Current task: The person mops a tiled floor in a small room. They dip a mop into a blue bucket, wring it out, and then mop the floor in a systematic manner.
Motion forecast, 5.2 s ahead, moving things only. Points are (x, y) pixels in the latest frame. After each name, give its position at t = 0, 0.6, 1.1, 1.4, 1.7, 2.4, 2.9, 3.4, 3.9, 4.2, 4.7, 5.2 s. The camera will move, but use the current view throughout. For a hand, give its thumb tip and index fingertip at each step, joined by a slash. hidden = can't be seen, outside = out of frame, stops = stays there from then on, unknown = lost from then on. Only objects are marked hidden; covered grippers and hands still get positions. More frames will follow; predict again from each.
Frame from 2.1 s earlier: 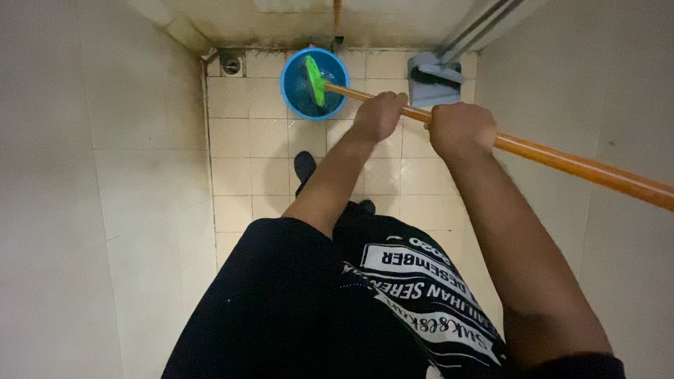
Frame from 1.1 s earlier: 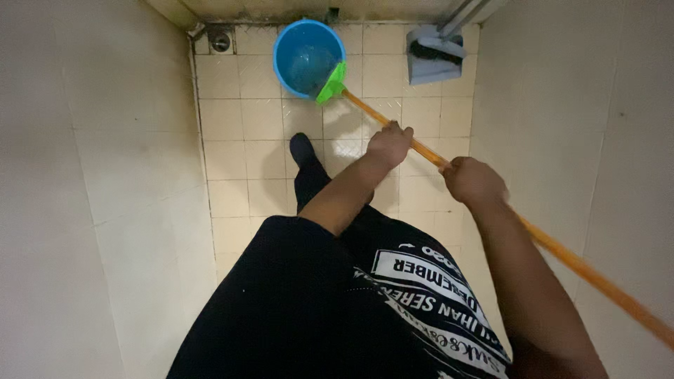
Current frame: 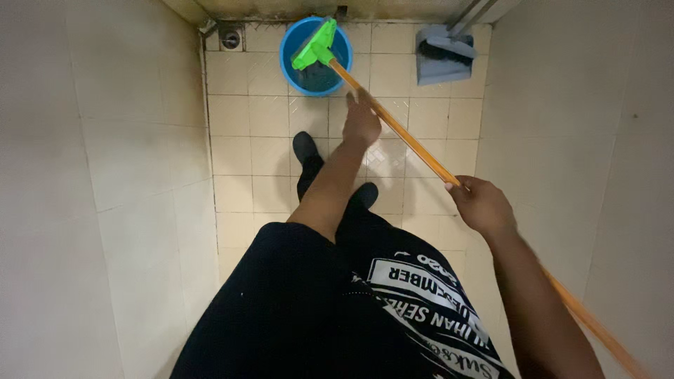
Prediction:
mop with orange handle, green clamp and gray strings: (319, 48) (319, 36) (338, 12) outside outside outside (330, 4) outside (333, 11) (337, 22) (337, 40) (348, 46)
left hand: (373, 114)/(360, 87) (380, 90)/(379, 92) (401, 81)/(401, 88) (358, 57)/(385, 74) (286, 47)/(338, 55) outside outside outside outside outside outside outside
right hand: (448, 184)/(457, 182) (453, 176)/(465, 172) (403, 112)/(409, 107) (403, 101)/(413, 101) (391, 89)/(402, 84) (416, 119)/(433, 115) (410, 126)/(427, 123) (400, 123)/(412, 121) (409, 129)/(420, 126) (412, 135)/(424, 134) (412, 147)/(427, 146) (429, 162)/(446, 160)

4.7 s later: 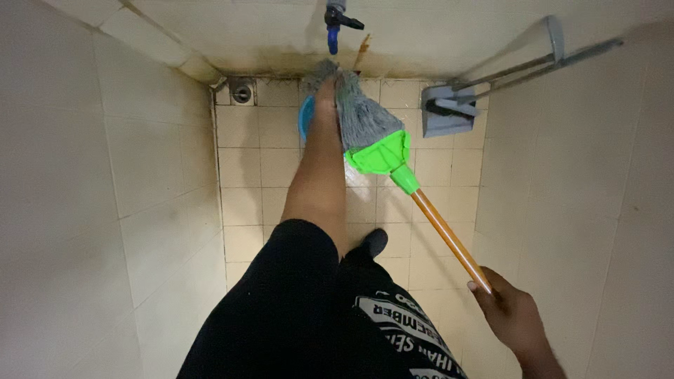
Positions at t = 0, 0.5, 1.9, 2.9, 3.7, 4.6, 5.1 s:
mop with orange handle, green clamp and gray strings: (383, 156) (397, 167) (421, 179) (431, 140) (378, 126) (392, 139) (396, 140)
left hand: (339, 67)/(341, 73) (341, 63)/(340, 60) (334, 56)/(335, 63) (328, 61)/(345, 61) (342, 77)/(361, 76) (372, 91)/(390, 97) (358, 75)/(375, 80)
right hand: (472, 284)/(480, 274) (488, 296)/(497, 286) (518, 317)/(528, 305) (502, 294)/(514, 286) (454, 245)/(464, 236) (397, 131)/(392, 151) (396, 143)/(411, 169)

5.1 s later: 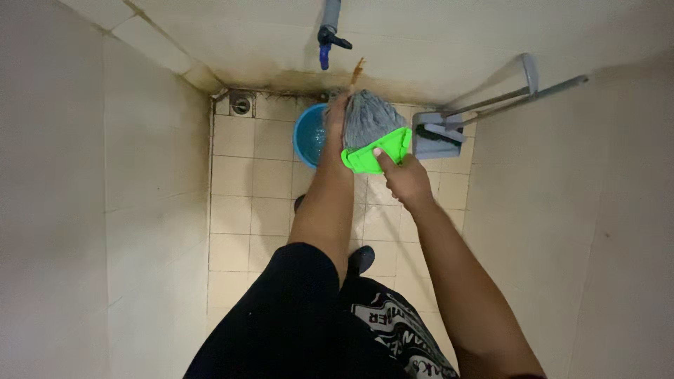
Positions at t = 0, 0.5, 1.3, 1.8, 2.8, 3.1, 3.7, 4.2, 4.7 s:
mop with orange handle, green clamp and gray strings: (379, 152) (383, 164) (388, 174) (392, 185) (357, 129) (349, 134) (342, 109) (340, 108) (335, 104)
left hand: (348, 91)/(363, 97) (346, 86)/(328, 110) (344, 86)/(345, 85) (338, 77)/(346, 78) (309, 77)/(288, 56) (336, 59)/(347, 29) (334, 56)/(338, 56) (328, 54)/(337, 45) (322, 62)/(339, 45)
right hand: (376, 152)/(389, 177) (377, 165)/(395, 192) (382, 176)/(404, 196) (384, 192)/(416, 198) (348, 135)/(386, 134) (344, 141)/(375, 131) (335, 116)/(368, 105) (334, 114)/(364, 106) (329, 109)/(360, 102)

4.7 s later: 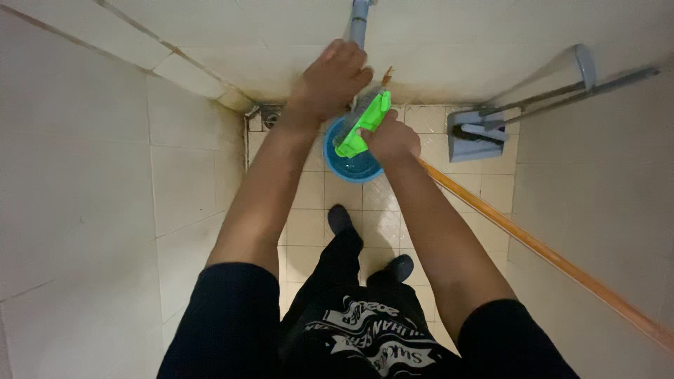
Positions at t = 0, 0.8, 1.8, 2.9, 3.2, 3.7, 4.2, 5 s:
mop with orange handle, green clamp and gray strings: (365, 125) (375, 135) (363, 125) (370, 130) (380, 129) (394, 138) (401, 154) (390, 157)
black faucet lever: hidden (358, 73) (358, 73) (369, 54) (362, 58) (362, 58) hidden hidden
left hand: (350, 87)/(367, 69) (363, 86)/(366, 97) (386, 86)/(351, 45) (380, 58)/(362, 49) (374, 78)/(342, 52) (371, 163)/(390, 170) (429, 190)/(447, 193) (414, 178)/(423, 182)
right hand: (359, 132)/(391, 121) (367, 141)/(399, 133) (355, 130)/(387, 117) (362, 136)/(394, 129) (376, 135)/(409, 127) (389, 146)/(425, 141) (402, 157)/(414, 163) outside/(551, 375)

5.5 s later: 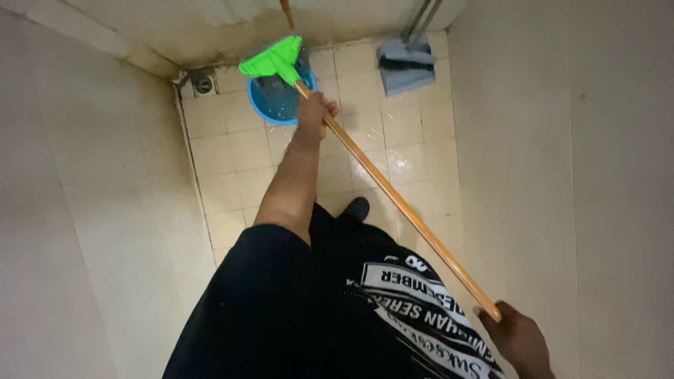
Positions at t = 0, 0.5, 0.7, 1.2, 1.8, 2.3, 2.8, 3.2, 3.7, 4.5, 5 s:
mop with orange handle, green clamp and gray strings: (276, 60) (260, 61) (244, 58) (238, 66) (307, 88) (347, 159) (361, 192) (357, 178) (344, 168) (321, 119) (307, 124)
left hand: (321, 90)/(319, 94) (321, 113)/(315, 109) (307, 113)/(301, 107) (294, 122)/(293, 127) (349, 170)/(339, 153) (373, 225)/(370, 215) (378, 295)/(380, 290) (371, 264)/(377, 251) (365, 255)/(369, 245) (358, 245)/(362, 235) (367, 226)/(370, 209)
right hand: (477, 309)/(493, 322) (439, 312)/(455, 322) (417, 302)/(435, 310) (336, 248)/(350, 246) (360, 273)/(371, 266) (367, 298)/(376, 274) (379, 325)/(381, 305) outside/(404, 352) (381, 359)/(383, 322) (358, 283)/(360, 253) (368, 267)/(371, 246)

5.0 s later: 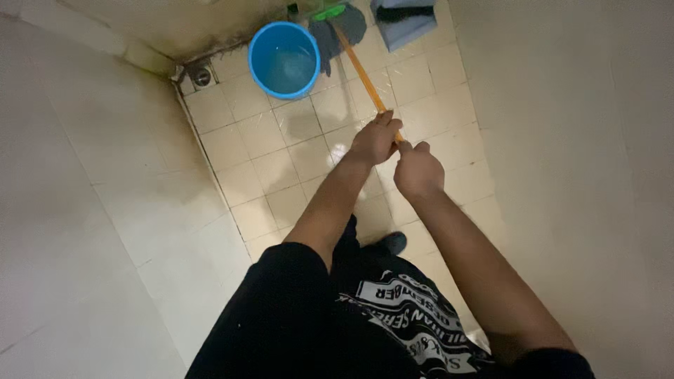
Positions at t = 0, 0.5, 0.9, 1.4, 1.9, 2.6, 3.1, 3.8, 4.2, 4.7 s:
mop with orange handle, green clamp and gray strings: (330, 14) (336, 61) (349, 154) (330, 220) (253, 183) (201, 158) (287, 208) (300, 212) (324, 261) (294, 286)
left hand: (394, 141)/(396, 121) (420, 169)/(416, 160) (444, 205)/(423, 202) (423, 235)/(406, 238) (360, 206)/(348, 201) (325, 182)/(313, 181) (400, 195)/(382, 191) (399, 182)/(385, 182) (418, 217)/(400, 211) (403, 245)/(385, 236)
right hand: (402, 165)/(403, 146) (435, 200)/(431, 188) (455, 254)/(453, 247) (437, 284)/(434, 273) (377, 236)/(373, 236) (338, 212)/(334, 206) (432, 226)/(424, 220) (437, 206)/(432, 201) (456, 240)/(445, 236) (441, 264)/(426, 261)

